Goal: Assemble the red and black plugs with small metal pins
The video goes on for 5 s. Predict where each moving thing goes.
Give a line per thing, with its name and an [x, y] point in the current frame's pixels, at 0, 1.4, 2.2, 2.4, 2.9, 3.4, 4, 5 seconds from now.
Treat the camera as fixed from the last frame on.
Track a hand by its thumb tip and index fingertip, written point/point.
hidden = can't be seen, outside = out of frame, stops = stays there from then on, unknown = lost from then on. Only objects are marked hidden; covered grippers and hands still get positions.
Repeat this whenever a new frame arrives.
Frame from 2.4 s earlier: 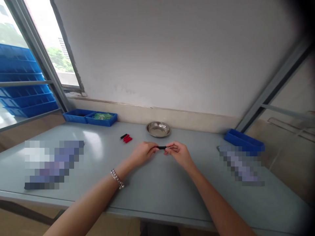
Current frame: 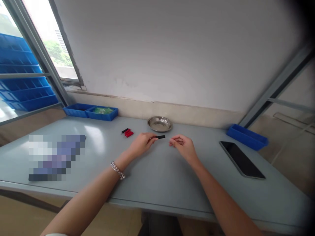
black plug: [161, 137] [162, 138] [161, 137] [150, 127] [132, 124] [127, 123] [129, 128] [131, 129]
left hand: [157, 139]/[158, 140] [159, 140]/[158, 140] [158, 139]/[158, 139] [147, 130]/[147, 129] [131, 126]/[129, 125] [125, 125]/[124, 126] [127, 129]/[126, 130] [129, 129]/[128, 131]
right hand: [170, 139]/[172, 141] [175, 142]/[174, 142] [177, 140]/[176, 139] [177, 139]/[176, 138] [179, 140]/[177, 139] [179, 140]/[177, 140] [179, 142]/[182, 141] [181, 150]/[183, 148]

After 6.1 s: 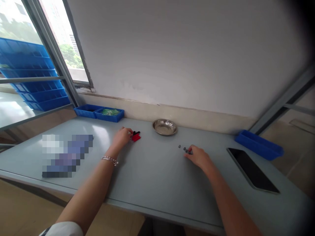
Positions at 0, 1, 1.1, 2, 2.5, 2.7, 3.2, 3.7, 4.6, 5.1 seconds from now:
red plug: [137, 139] [137, 139] [137, 139] [137, 139] [138, 138] [139, 139] [164, 145] [168, 147] stops
small metal pin: hidden hidden hidden hidden [185, 149] [186, 149] [174, 146] [172, 148] stops
left hand: [132, 134]/[133, 133] [136, 133]/[135, 132] [140, 139]/[140, 139] [137, 143]/[137, 141] [134, 142]/[133, 139] [135, 142]/[133, 140] [157, 147]/[157, 146] [162, 149]/[161, 149] [165, 149]/[162, 154] [165, 152]/[162, 149]
right hand: [186, 154]/[189, 153] [189, 153]/[190, 154] [189, 153]/[190, 154] [186, 150]/[189, 153] [187, 148]/[189, 150] [187, 148]/[188, 150] [175, 147]/[176, 147] [172, 147]/[173, 147] [171, 150]/[174, 149] [173, 146]/[173, 151]

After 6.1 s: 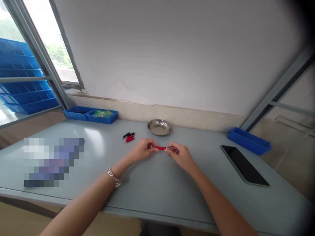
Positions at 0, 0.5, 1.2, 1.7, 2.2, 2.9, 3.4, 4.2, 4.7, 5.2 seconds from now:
red plug: [160, 148] [161, 149] [153, 149] [148, 149] stops
red plug: [130, 140] [130, 140] [130, 140] hidden hidden hidden [131, 138] [132, 141] [157, 143] [161, 149]
small metal pin: [166, 148] [166, 149] [158, 149] [153, 147] stops
small metal pin: hidden hidden [186, 155] hidden hidden hidden hidden [182, 147] [169, 144] [166, 149]
left hand: [160, 150]/[157, 150] [159, 150]/[157, 150] [151, 151]/[149, 150] [146, 151]/[143, 149] [138, 143]/[137, 141] [134, 140]/[133, 138] [131, 138]/[129, 138] [133, 142]/[130, 141] [156, 146]/[156, 145] [160, 151]/[161, 149]
right hand: [166, 150]/[167, 151] [166, 149]/[166, 152] [182, 147]/[190, 150] [183, 154]/[188, 155] [181, 152]/[185, 153] [181, 151]/[186, 151] [184, 153]/[186, 155] [183, 149]/[182, 150] [169, 146]/[169, 145] [165, 148]/[165, 148]

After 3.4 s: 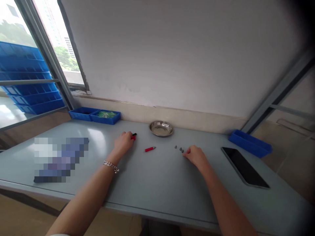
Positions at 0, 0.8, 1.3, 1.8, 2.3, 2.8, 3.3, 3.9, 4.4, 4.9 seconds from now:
red plug: [133, 138] [135, 141] [158, 144] [162, 149] [162, 149] [162, 149] [162, 148] [162, 148] [159, 143] [148, 142]
small metal pin: hidden [183, 148] [171, 145] [167, 149] [167, 149] [168, 150] [168, 149] [168, 149] [165, 144] [154, 141]
left hand: [133, 139]/[132, 139] [135, 143]/[132, 142] [158, 147]/[158, 145] [162, 151]/[162, 150] [162, 151]/[162, 149] [161, 151]/[162, 150] [161, 151]/[162, 149] [162, 151]/[162, 149] [158, 144]/[158, 142] [147, 143]/[146, 142]
right hand: [185, 154]/[187, 156] [184, 150]/[183, 151] [170, 146]/[170, 146] [167, 148]/[167, 149] [166, 150]/[166, 149] [167, 151]/[170, 157] [168, 149]/[171, 156] [167, 151]/[168, 154] [170, 147]/[169, 151] [179, 144]/[178, 146]

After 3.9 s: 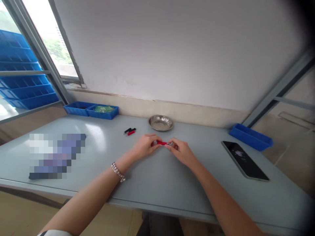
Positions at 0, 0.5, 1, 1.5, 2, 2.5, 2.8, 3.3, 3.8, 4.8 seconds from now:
red plug: [149, 144] [149, 144] [149, 144] [149, 144] [151, 144] [122, 124] [123, 127] [125, 128] [124, 129] hidden
red plug: [162, 143] [159, 138] [148, 136] [149, 142] [150, 142] [121, 122] [122, 125] [124, 127] [123, 128] hidden
small metal pin: [154, 142] [154, 142] [154, 142] [154, 142] [156, 144] [126, 122] [127, 125] hidden hidden hidden
small metal pin: [168, 144] [165, 138] [153, 136] [154, 141] [156, 141] [125, 121] [126, 124] [129, 125] hidden hidden
left hand: [162, 145]/[162, 144] [157, 139]/[158, 137] [147, 137]/[146, 137] [152, 146]/[149, 143] [151, 146]/[148, 145] [123, 124]/[121, 125] [124, 127]/[122, 130] [127, 127]/[124, 131] [125, 127]/[124, 128] [128, 128]/[126, 126]
right hand: [167, 145]/[168, 148] [170, 142]/[169, 146] [179, 138]/[178, 141] [179, 138]/[179, 141] [180, 143]/[184, 143] [181, 145]/[183, 146] [181, 145]/[183, 146] [181, 145]/[182, 146] stops

